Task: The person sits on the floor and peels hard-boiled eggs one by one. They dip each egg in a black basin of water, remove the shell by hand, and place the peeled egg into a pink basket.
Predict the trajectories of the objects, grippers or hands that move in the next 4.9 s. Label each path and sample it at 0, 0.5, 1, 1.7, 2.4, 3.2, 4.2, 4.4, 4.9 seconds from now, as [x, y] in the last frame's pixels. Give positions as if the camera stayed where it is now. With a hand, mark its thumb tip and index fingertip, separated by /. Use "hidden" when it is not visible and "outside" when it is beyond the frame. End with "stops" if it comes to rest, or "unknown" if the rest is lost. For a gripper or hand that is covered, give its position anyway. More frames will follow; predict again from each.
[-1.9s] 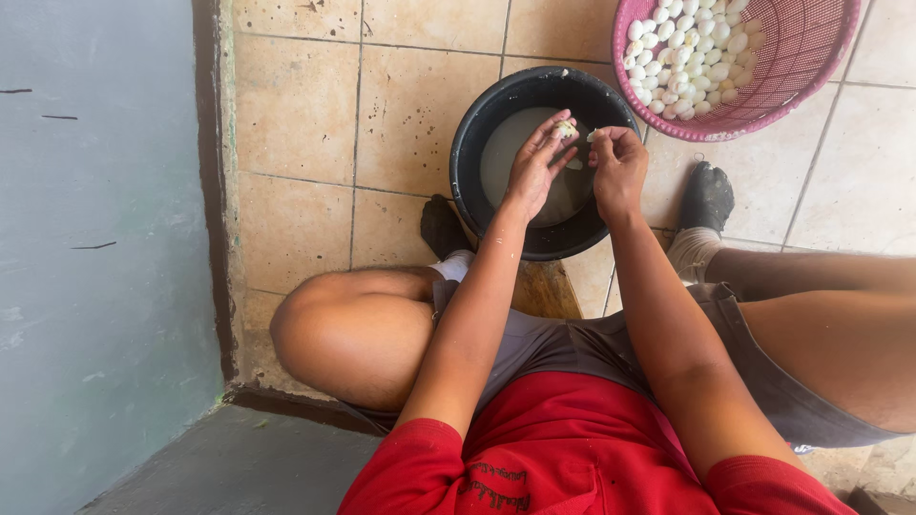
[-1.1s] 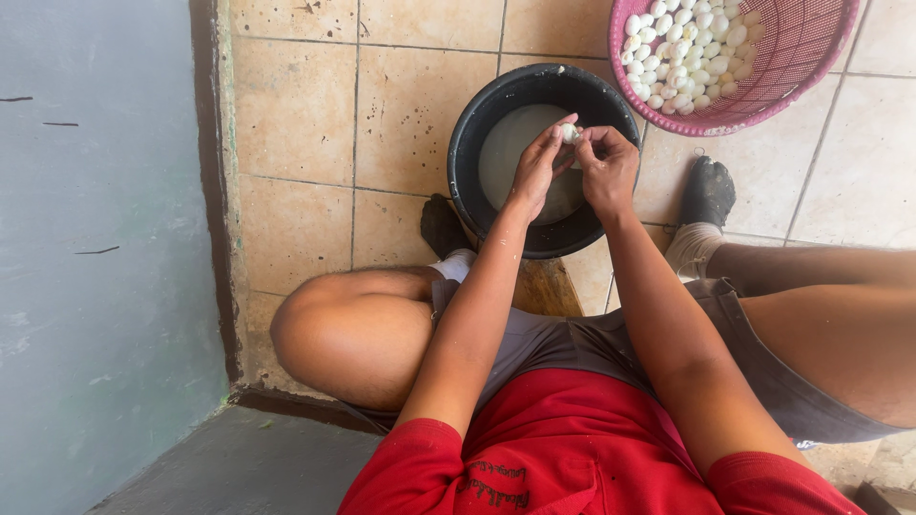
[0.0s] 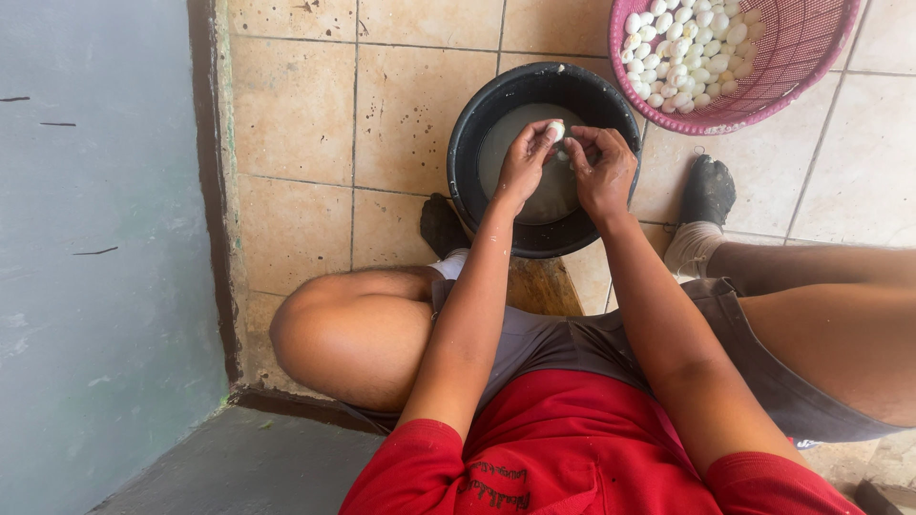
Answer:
small boiled quail egg: [555, 130] [566, 135] [559, 127] [569, 131] [561, 125] [571, 136] [568, 127] [570, 127] [548, 167]
left hand: [553, 130]/[561, 124] [553, 129]/[567, 122] [551, 123]/[565, 108] [559, 128]/[577, 112] [553, 124]/[562, 114] [568, 130]/[572, 143] [562, 123]/[577, 114] [565, 125]/[578, 109] [547, 149]/[557, 164]
right hand: [570, 144]/[576, 133] [583, 137]/[583, 141] [587, 132]/[584, 137] [583, 129]/[583, 128] [585, 136]/[590, 134] [580, 139]/[586, 141] [590, 127]/[589, 134] [602, 126]/[598, 133] [567, 186]/[568, 171]

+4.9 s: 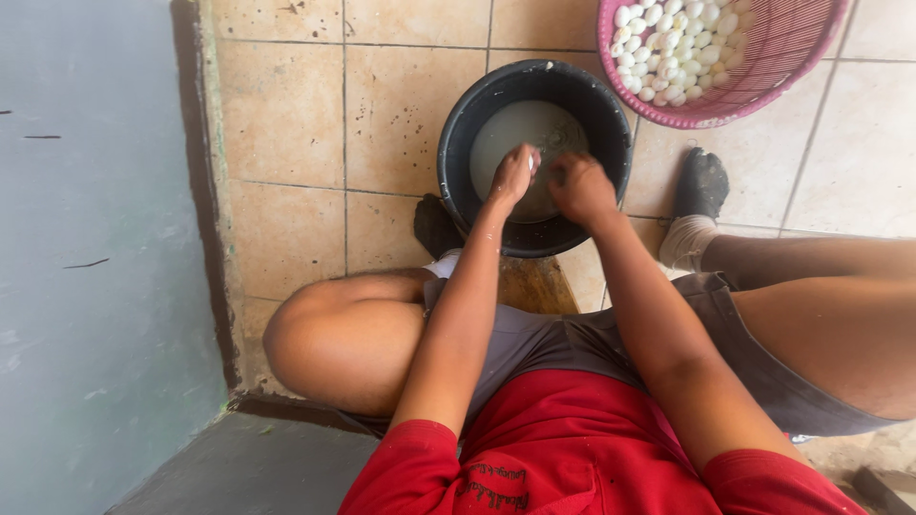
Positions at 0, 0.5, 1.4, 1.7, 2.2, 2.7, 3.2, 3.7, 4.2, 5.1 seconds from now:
small boiled quail egg: hidden hidden hidden hidden hidden [540, 164] [523, 149] [542, 152] [545, 149] [534, 146]
left hand: [530, 143]/[542, 158] [506, 206]/[505, 202] [641, 81]/[655, 60] [546, 115]/[561, 106] [530, 170]/[531, 173] [535, 159]/[540, 158] [534, 149]/[530, 145] [535, 146]/[542, 144] [537, 145]/[548, 140] [528, 144]/[526, 135]
right hand: [552, 181]/[552, 166] [541, 226]/[546, 213] [520, 236]/[522, 225] [522, 217]/[529, 211] [534, 184]/[540, 174] [544, 169]/[537, 153] [533, 159]/[539, 154] [545, 145]/[547, 149] [550, 142]/[553, 144] [538, 147]/[544, 145]

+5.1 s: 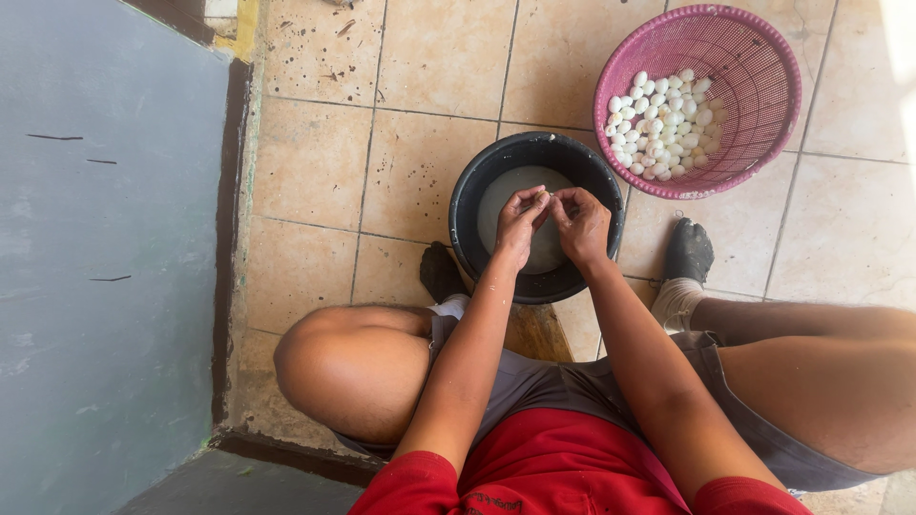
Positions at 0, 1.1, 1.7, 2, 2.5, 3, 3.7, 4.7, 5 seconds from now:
left hand: [544, 197]/[542, 190] [543, 189]/[549, 183] [543, 188]/[563, 182] [548, 189]/[557, 174] [552, 191]/[556, 183] [545, 191]/[548, 180] [547, 194]/[547, 185] [532, 194]/[544, 184] [549, 198]/[559, 192]
right hand: [553, 199]/[558, 198] [557, 196]/[561, 193] [560, 192]/[567, 187] [560, 191]/[561, 190] [569, 187]/[570, 186] [570, 187]/[571, 187] [554, 196]/[557, 193] [579, 193]/[577, 195] [570, 187]/[568, 190]

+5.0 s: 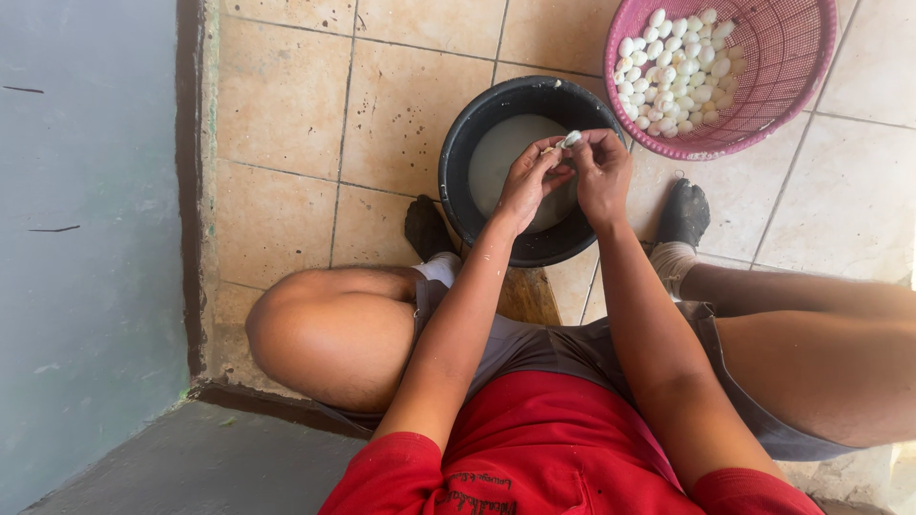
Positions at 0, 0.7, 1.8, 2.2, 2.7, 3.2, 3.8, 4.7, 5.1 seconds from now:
small boiled quail egg: [554, 150] [537, 156] [565, 175] [712, 114] hidden hidden hidden hidden hidden
left hand: [554, 150]/[566, 143] [529, 142]/[541, 136] [574, 165]/[573, 144] [520, 218]/[509, 192] [532, 216]/[521, 216] [499, 165]/[514, 169] [509, 148]/[516, 142] [530, 198]/[529, 199] [551, 178]/[548, 189]
right hand: [580, 138]/[577, 141] [544, 165]/[551, 151] [583, 158]/[562, 159] [741, 117]/[714, 109] [554, 186]/[553, 191] [567, 164]/[551, 166] [559, 140]/[540, 137] [550, 235]/[550, 233] [548, 206]/[553, 192]

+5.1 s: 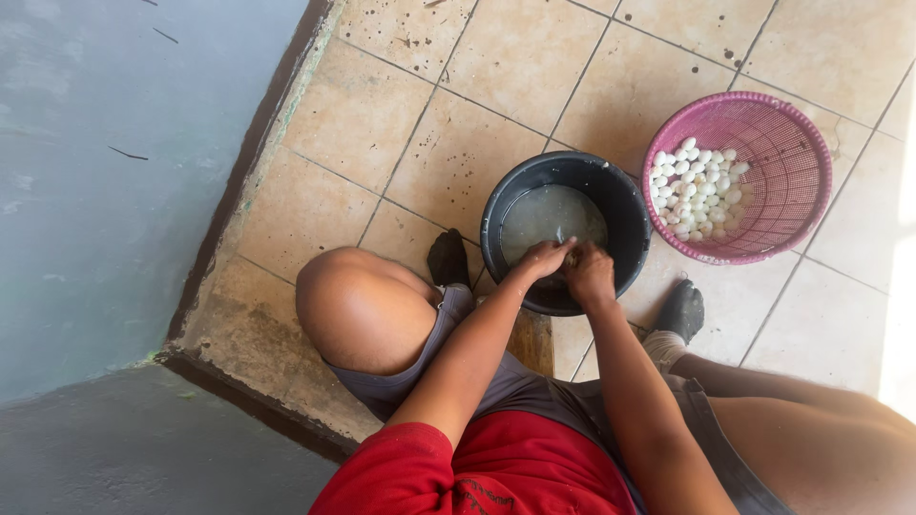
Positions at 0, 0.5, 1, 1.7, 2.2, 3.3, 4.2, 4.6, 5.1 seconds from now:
small boiled quail egg: hidden [582, 237] [578, 206] [593, 211] [594, 214] [589, 213] [584, 207] [585, 212] [579, 214]
left hand: [576, 239]/[568, 250] [586, 236]/[580, 245] [581, 208]/[581, 201] [589, 209]/[595, 205] [589, 214]/[600, 215] [584, 210]/[591, 206] [589, 211]/[598, 201] [581, 205]/[595, 205] [580, 213]/[587, 213]
right hand: [570, 261]/[577, 250] [584, 241]/[588, 229] [590, 216]/[594, 212] [601, 210]/[606, 215] [603, 215]/[606, 220] [597, 215]/[600, 219] [600, 215]/[597, 216] [611, 217]/[610, 222] [592, 220]/[599, 215]

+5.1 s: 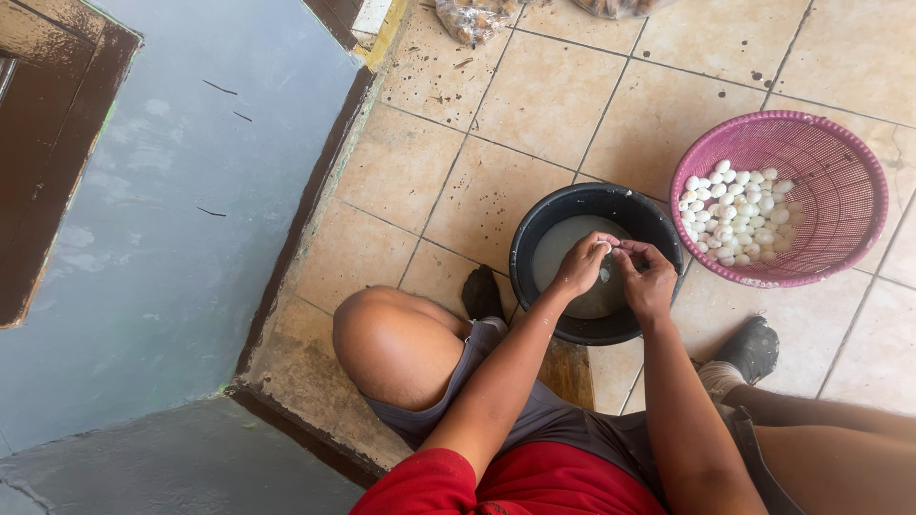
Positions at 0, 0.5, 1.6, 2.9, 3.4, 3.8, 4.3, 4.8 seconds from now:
small boiled quail egg: [605, 246] [614, 249] [604, 234] [615, 248] [620, 245] [554, 271] hidden hidden
left hand: [607, 245]/[614, 244] [613, 246]/[622, 244] [599, 234]/[606, 222] [617, 248]/[626, 233] [612, 241]/[628, 236] [564, 263]/[564, 261] [551, 257]/[559, 267] [593, 235]/[608, 234]
right hand: [618, 251]/[625, 246] [622, 248]/[622, 247] [615, 244]/[622, 239] [629, 245]/[629, 249] [635, 243]/[629, 247] [604, 271]/[606, 269] [581, 289]/[594, 276] [570, 311]/[581, 300]

